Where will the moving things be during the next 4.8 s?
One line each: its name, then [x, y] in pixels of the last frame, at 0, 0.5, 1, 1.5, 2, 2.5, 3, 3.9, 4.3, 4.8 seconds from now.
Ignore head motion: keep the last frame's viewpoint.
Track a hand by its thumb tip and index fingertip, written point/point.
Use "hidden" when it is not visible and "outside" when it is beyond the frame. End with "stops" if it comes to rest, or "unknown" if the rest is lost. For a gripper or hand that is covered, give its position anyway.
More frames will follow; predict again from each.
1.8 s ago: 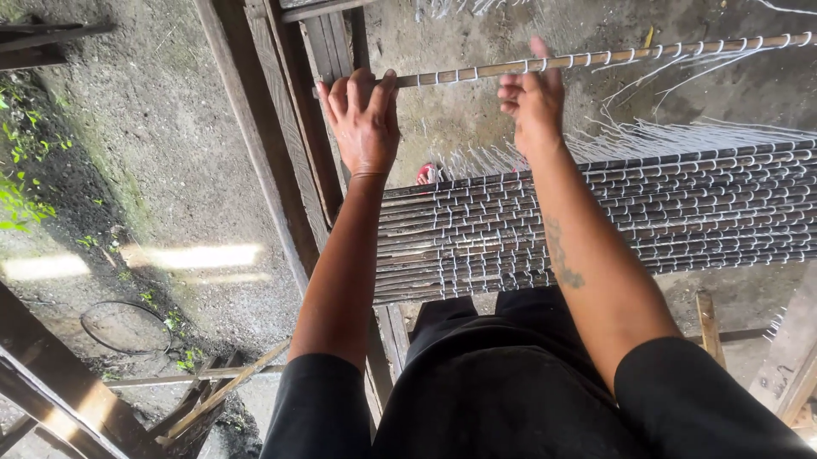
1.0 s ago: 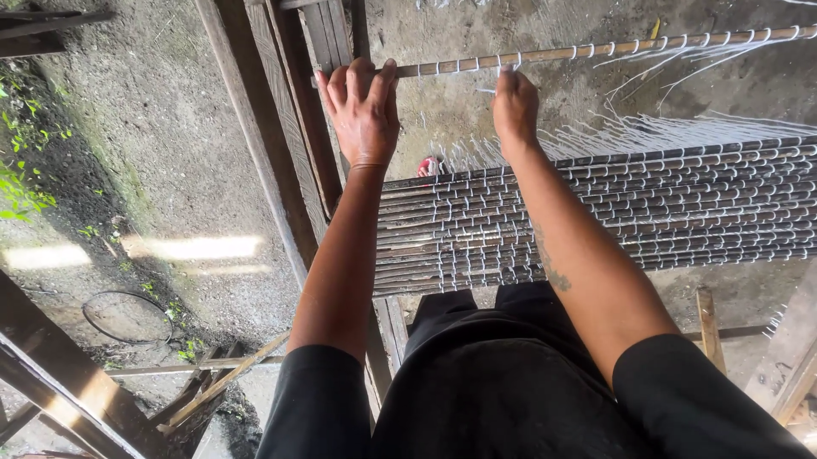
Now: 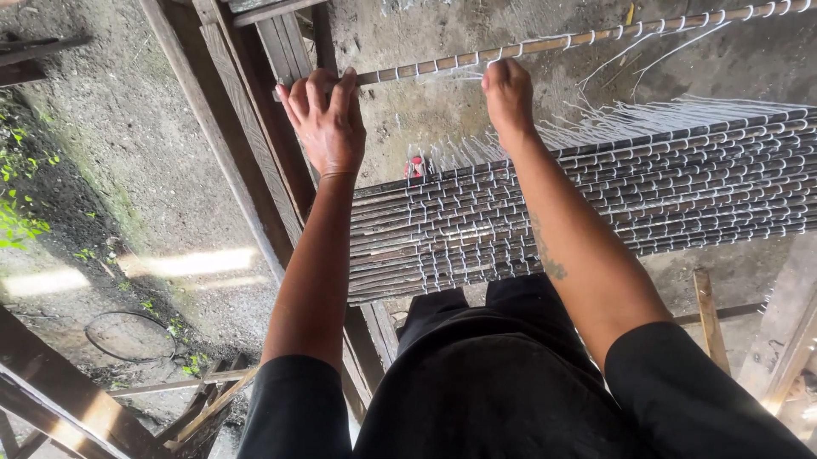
light brown wooden rod with white string loops: [597, 36] [595, 36] [592, 36] [605, 35] [598, 35] [609, 34] [606, 32] [632, 31] [645, 35] [646, 36]
left hand: [355, 84]/[351, 74] [354, 85]/[351, 74] [353, 86]/[349, 74] [353, 84]/[350, 72] [353, 84]/[350, 71] [352, 84]/[352, 72] [348, 80]/[350, 72] [346, 98]/[352, 78] [356, 137]/[350, 93] [373, 160]/[349, 94]
right hand: [493, 73]/[489, 84] [499, 67]/[489, 86] [497, 55]/[494, 87] [557, 50]/[578, 13] [539, 65]/[532, 79] [542, 54]/[538, 57] [583, 57]/[571, 66] [624, 73]/[624, 55] [607, 59]/[599, 75] [603, 49]/[593, 76]

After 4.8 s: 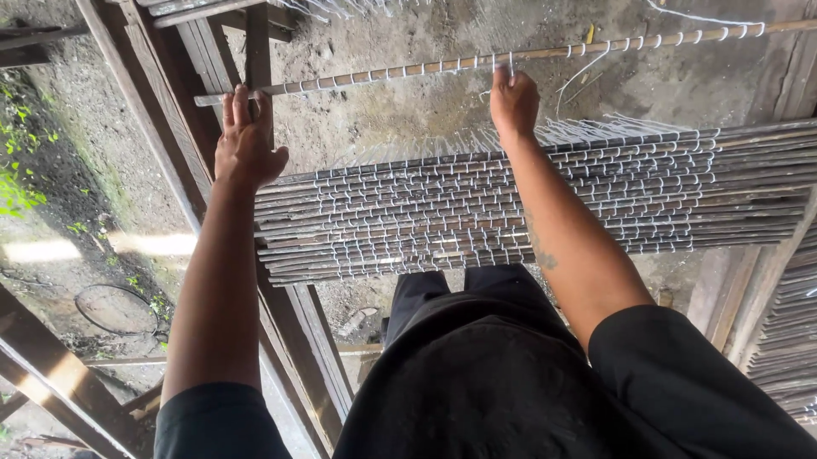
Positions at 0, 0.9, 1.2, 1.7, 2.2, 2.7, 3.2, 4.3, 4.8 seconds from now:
right hand: [505, 65]/[499, 89] [533, 72]/[527, 87] [545, 61]/[536, 70] [526, 84]/[524, 55] [594, 59]/[574, 45] [567, 67]/[554, 81] [642, 65]/[644, 55] [602, 56]/[587, 61] [655, 48]/[640, 37]

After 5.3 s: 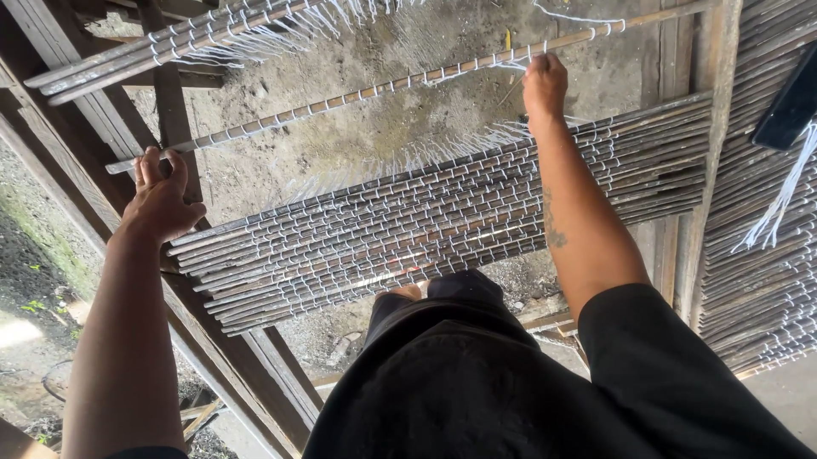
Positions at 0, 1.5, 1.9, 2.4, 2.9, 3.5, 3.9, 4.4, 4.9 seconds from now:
light brown wooden rod with white string loops: [419, 79] [412, 81] [409, 80] [403, 82] [399, 85] [430, 153] [441, 145] stops
dark wooden rod with white string loops: hidden hidden hidden hidden hidden hidden [277, 4] [348, 25] [418, 115]
left hand: [197, 210]/[176, 153] [196, 211]/[177, 154] [194, 210]/[177, 154] [193, 208]/[178, 155] [189, 211]/[178, 154] [218, 243]/[205, 219] [133, 118]/[118, 60] [160, 106]/[152, 103] [202, 175]/[199, 173]
right hand: [540, 64]/[530, 71] [557, 62]/[549, 63] [615, 55]/[629, 15] [607, 60]/[604, 20] [625, 73]/[612, 20] [637, 149]/[625, 104] [603, 260]/[607, 243] [536, 303]/[536, 292] [367, 222]/[351, 212]

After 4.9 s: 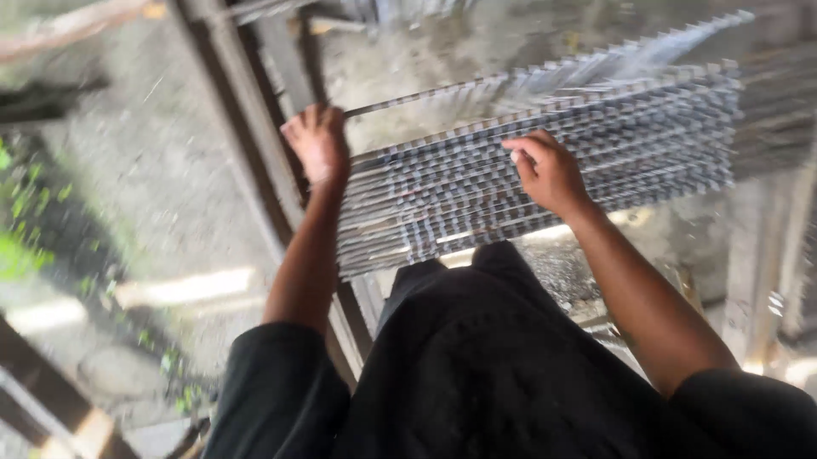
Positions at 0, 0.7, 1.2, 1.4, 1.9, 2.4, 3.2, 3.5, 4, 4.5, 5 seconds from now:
dark wooden rod with white string loops: [555, 66] [539, 84] [536, 83] [535, 84] [532, 85] [534, 84] stops
left hand: [337, 123]/[336, 121] [348, 134]/[356, 123] [345, 155]/[353, 129] [345, 157]/[353, 128] [342, 168]/[354, 127] [346, 173]/[352, 126] stops
right hand: [517, 155]/[504, 144] [404, 149]/[390, 113] [406, 143]/[393, 109] [421, 130]/[415, 96] [412, 131]/[399, 100] [433, 128]/[427, 100] [446, 124]/[434, 96] [445, 120]/[435, 90] [432, 128]/[416, 102] [467, 110]/[472, 78] [469, 113]/[463, 83]

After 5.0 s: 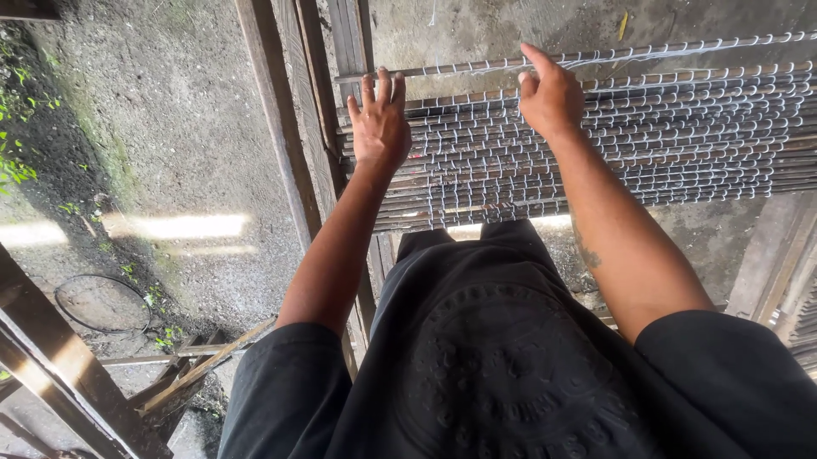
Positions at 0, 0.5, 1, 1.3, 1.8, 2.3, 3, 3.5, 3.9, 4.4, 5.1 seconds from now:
left hand: [386, 123]/[399, 72] [386, 122]/[399, 72] [383, 122]/[398, 72] [385, 123]/[399, 72] [386, 124]/[397, 71] [387, 122]/[399, 71] [389, 123]/[399, 72] [394, 122]/[398, 72] [400, 125]/[399, 74] [407, 129]/[403, 75] [404, 138]/[407, 77]
right hand: [525, 77]/[526, 42] [512, 83]/[504, 50] [563, 74]/[577, 37] [561, 77]/[563, 42] [554, 79]/[551, 47] [581, 76]/[584, 39] [610, 76]/[609, 44] [620, 77]/[616, 42] [643, 75]/[640, 40] [688, 66]/[699, 33] [660, 73]/[650, 42]

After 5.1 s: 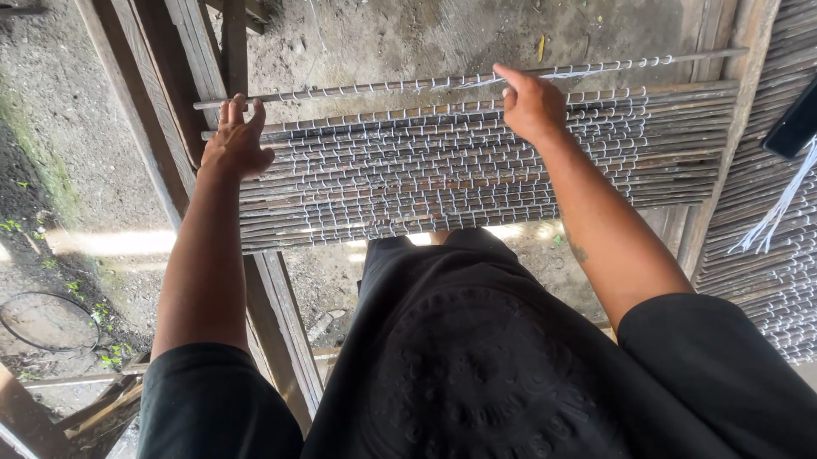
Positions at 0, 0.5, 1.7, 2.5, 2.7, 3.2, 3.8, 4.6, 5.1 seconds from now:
right hand: [510, 93]/[498, 64] [538, 95]/[533, 66] [570, 87]/[569, 58] [574, 85]/[569, 56] [612, 85]/[629, 56] [611, 91]/[606, 59] [612, 84]/[610, 53] [633, 96]/[627, 64] [651, 88]/[651, 54]

